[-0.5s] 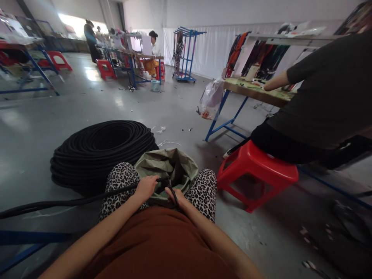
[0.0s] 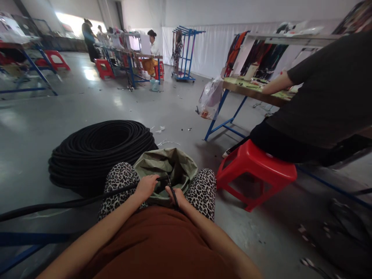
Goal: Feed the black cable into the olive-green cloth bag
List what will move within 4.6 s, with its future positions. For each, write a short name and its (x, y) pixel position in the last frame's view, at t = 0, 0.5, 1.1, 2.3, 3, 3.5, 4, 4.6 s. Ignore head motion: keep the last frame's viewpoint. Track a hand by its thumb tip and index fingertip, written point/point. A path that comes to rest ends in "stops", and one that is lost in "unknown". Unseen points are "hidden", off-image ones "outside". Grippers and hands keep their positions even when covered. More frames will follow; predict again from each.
left hand: (156, 181)/(159, 178) (154, 181)/(158, 176) (154, 180)/(156, 177) (151, 180)/(154, 176) (151, 178)/(152, 175) (151, 178)/(153, 174) (152, 178)/(153, 175) (153, 181)/(155, 177)

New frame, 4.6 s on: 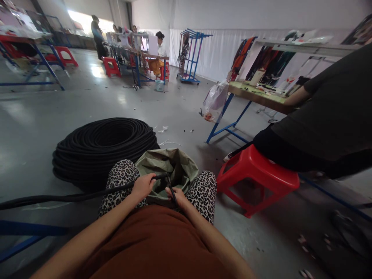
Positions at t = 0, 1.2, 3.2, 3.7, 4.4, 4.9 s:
black cable length: (90, 196) (90, 198) (94, 196) (99, 194) (101, 194) (97, 195)

